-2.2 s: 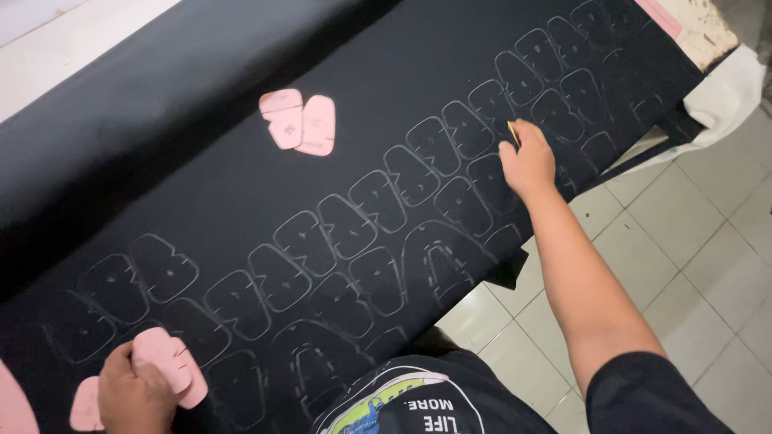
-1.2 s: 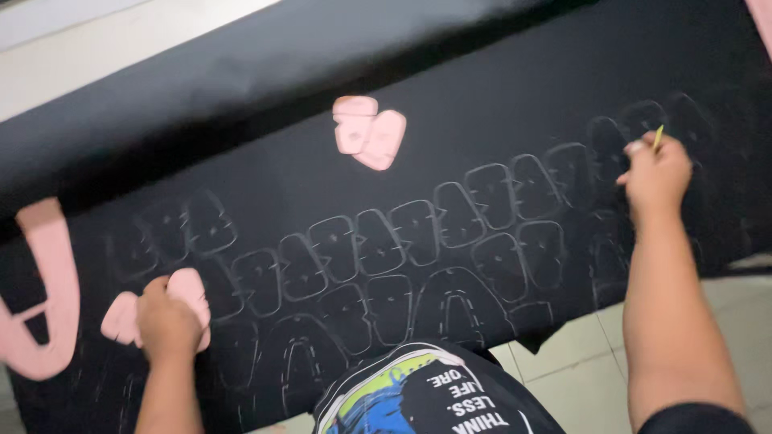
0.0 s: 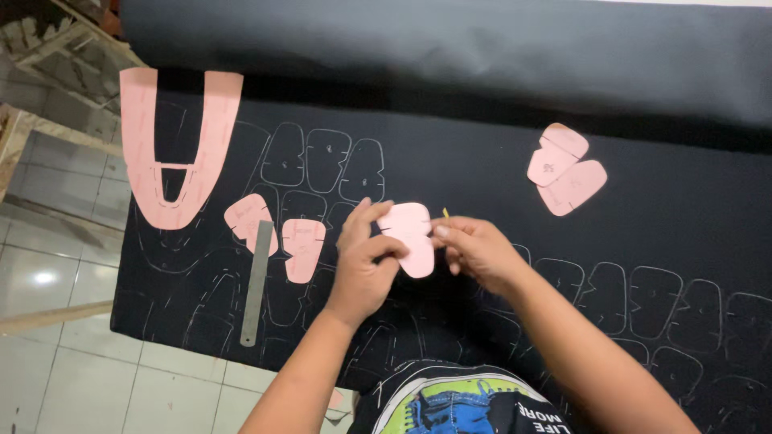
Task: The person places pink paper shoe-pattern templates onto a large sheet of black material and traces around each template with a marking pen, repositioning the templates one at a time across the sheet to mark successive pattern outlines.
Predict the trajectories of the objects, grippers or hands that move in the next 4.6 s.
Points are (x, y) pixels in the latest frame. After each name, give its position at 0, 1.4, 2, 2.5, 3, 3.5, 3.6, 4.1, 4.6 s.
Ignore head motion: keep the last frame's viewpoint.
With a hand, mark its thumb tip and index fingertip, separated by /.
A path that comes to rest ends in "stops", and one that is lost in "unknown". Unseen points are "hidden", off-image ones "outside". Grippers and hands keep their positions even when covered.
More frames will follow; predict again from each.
thin yellow marking pen: (446, 217) (418, 156) (422, 154) (423, 157) (404, 137) (366, 180) (366, 178) (371, 153) (368, 148)
pink notched paper template: (409, 237) (393, 177) (396, 174) (397, 176) (397, 174) (398, 176) (394, 177) (387, 180) (384, 176)
left hand: (391, 256)/(399, 252) (371, 207)/(376, 196) (383, 207)/(376, 195) (385, 208)/(379, 196) (404, 218)/(389, 188) (409, 241)/(405, 232) (411, 230)/(397, 210) (400, 225)/(376, 184) (389, 202)/(386, 195)
right hand: (439, 231)/(428, 233) (404, 182)/(415, 157) (408, 176)/(418, 152) (410, 177)/(420, 157) (397, 148)/(400, 148) (363, 186)/(367, 184) (368, 183)/(369, 182) (370, 156)/(374, 153) (364, 148)/(370, 145)

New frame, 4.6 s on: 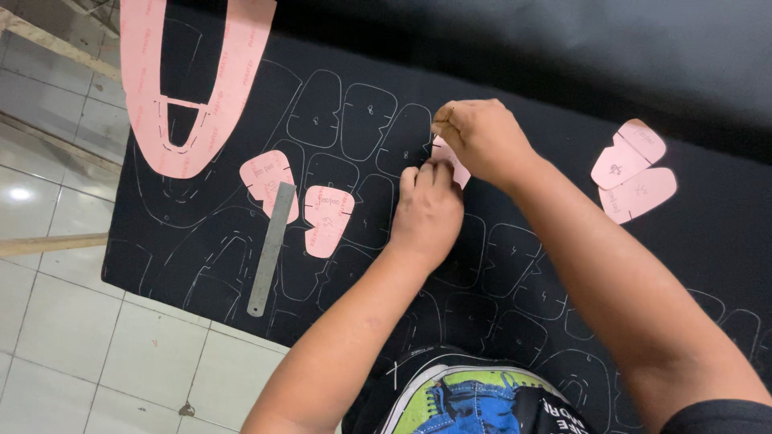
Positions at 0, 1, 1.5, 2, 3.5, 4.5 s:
thin yellow marking pen: (437, 125) (489, 156) (486, 159) (476, 170) (498, 133) (541, 203)
pink notched paper template: (450, 160) (457, 161) (455, 163) (456, 163) (458, 165) (508, 184)
left hand: (452, 192)/(448, 183) (446, 189)/(451, 185) (434, 192)/(446, 186) (433, 189)/(444, 190) (437, 198)/(437, 159) (481, 213)/(479, 201)
right hand: (434, 125)/(439, 121) (490, 154)/(491, 152) (489, 161)/(490, 156) (474, 173)/(476, 168) (479, 145)/(484, 132) (527, 208)/(530, 193)

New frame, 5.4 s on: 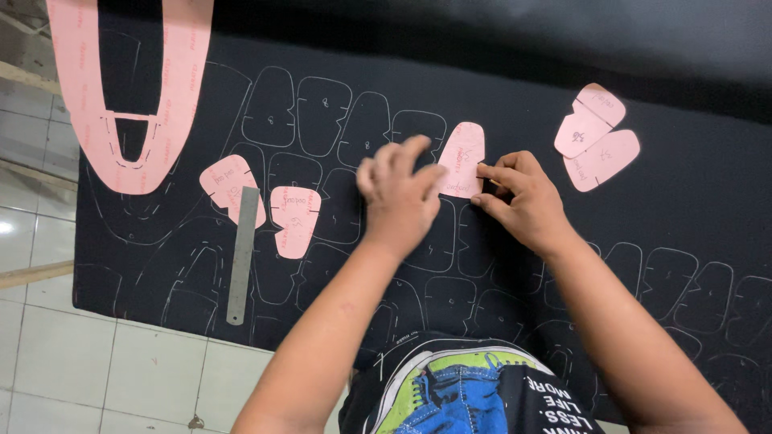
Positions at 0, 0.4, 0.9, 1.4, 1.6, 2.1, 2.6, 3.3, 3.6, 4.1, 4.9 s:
thin yellow marking pen: (495, 180) (456, 154) (433, 156) (436, 166) (437, 158) (459, 125) (484, 141) (490, 176) (491, 185) (493, 185) (440, 187)
pink notched paper template: (462, 160) (451, 165) (437, 163) (439, 159) (440, 159) (443, 161) (448, 156) (456, 162) (458, 166) (464, 166) (466, 151)
left hand: (435, 194)/(442, 177) (460, 214)/(442, 173) (462, 214)/(434, 172) (453, 225)/(445, 178) (460, 222)/(444, 170) (461, 204)/(455, 179) (454, 200)/(461, 176) (451, 195)/(457, 189) (448, 192)/(456, 187) (441, 187)/(454, 186) (428, 180)/(455, 175)
right hand: (477, 201)/(479, 172) (465, 149)/(461, 147) (436, 161)/(436, 158) (438, 169)/(438, 165) (437, 162)/(438, 160) (459, 125)/(459, 124) (485, 140)/(489, 137) (492, 175)/(496, 172) (493, 188)/(495, 183) (498, 188)/(498, 182) (444, 193)/(440, 184)

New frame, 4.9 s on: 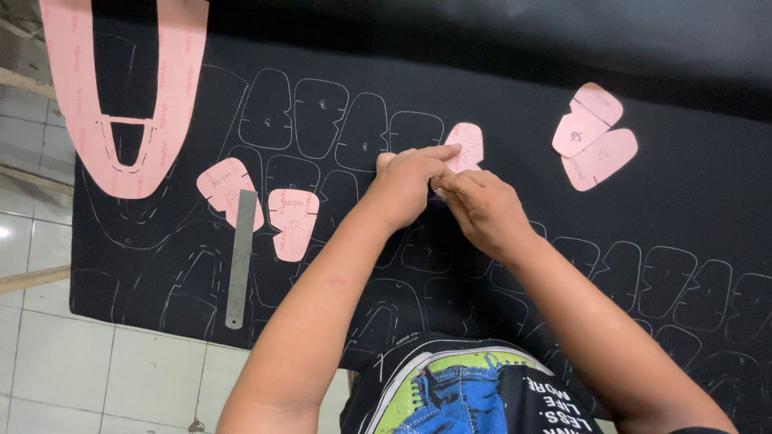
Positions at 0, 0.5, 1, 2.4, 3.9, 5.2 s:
thin yellow marking pen: (439, 188) (479, 128) (565, 264) (467, 240) (486, 238) outside
pink notched paper template: (463, 154) (457, 163) (517, 264) (524, 308) stops
left hand: (426, 181)/(454, 176) (415, 188)/(434, 161) (393, 320)/(381, 285) (350, 351)/(325, 319) (341, 347)/(310, 319) (293, 402)/(281, 368)
right hand: (442, 194)/(439, 185) (463, 179)/(477, 129) (549, 279)/(554, 257) (474, 244)/(469, 236) (461, 246)/(441, 252) outside

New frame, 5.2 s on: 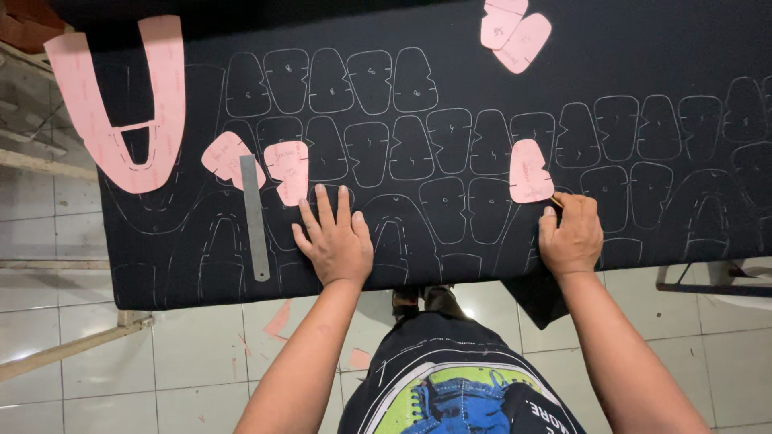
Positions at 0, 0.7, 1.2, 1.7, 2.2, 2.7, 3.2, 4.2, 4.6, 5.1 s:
thin yellow marking pen: (556, 201) (562, 206) (563, 195) (567, 191) (585, 167) (686, 95) (747, 63) (504, 49) outside outside
pink notched paper template: (530, 171) (530, 171) (530, 171) (530, 171) (530, 171) (530, 171) (530, 171) (453, 124) (351, 27) (347, 26)
pink notched paper template: (288, 171) (286, 166) (303, 167) (288, 166) stops
pink rounded paper template: (525, 42) (525, 42) (525, 42) (525, 42) (525, 42) (525, 42) (525, 42) (525, 42) (521, 15) (555, 16)
left hand: (358, 217)/(341, 189) (320, 209)/(295, 189) (306, 184)/(299, 170) (419, 189)/(405, 158) (489, 174)/(485, 138) (534, 145)/(529, 113) (532, 129)/(525, 98) (478, 67)/(458, 43) outside outside
right hand: (548, 211)/(556, 195) (552, 215)/(561, 200) (553, 204)/(563, 189) (558, 200)/(567, 186) (578, 174)/(587, 157) (683, 100)/(695, 77) (729, 73)/(744, 63) (503, 61)/(500, 61) outside outside

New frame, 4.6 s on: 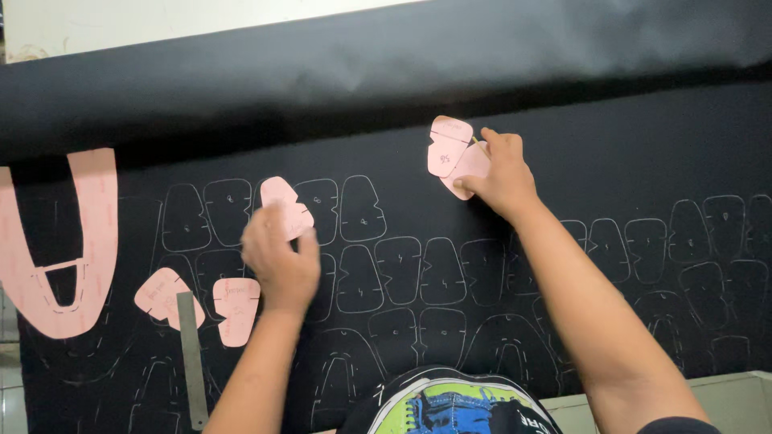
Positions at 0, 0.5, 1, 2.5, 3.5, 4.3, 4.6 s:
thin yellow marking pen: (480, 146) (550, 146) (440, 200) (414, 174) (374, 204) (365, 177) (360, 167)
pink rounded paper template: (469, 170) (504, 171) (412, 205) (399, 199) stops
left hand: (309, 229)/(276, 199) (434, 183)/(439, 145) (379, 225)/(370, 197) (385, 229)/(369, 192) (407, 245)/(389, 218) (394, 241)/(389, 218) (390, 231)/(385, 212)
right hand: (460, 183)/(489, 133) (525, 162)/(527, 163) (427, 212)/(431, 215) (407, 208)/(405, 166) (370, 203)/(376, 206) (360, 179)/(363, 177) (354, 169)/(358, 167)

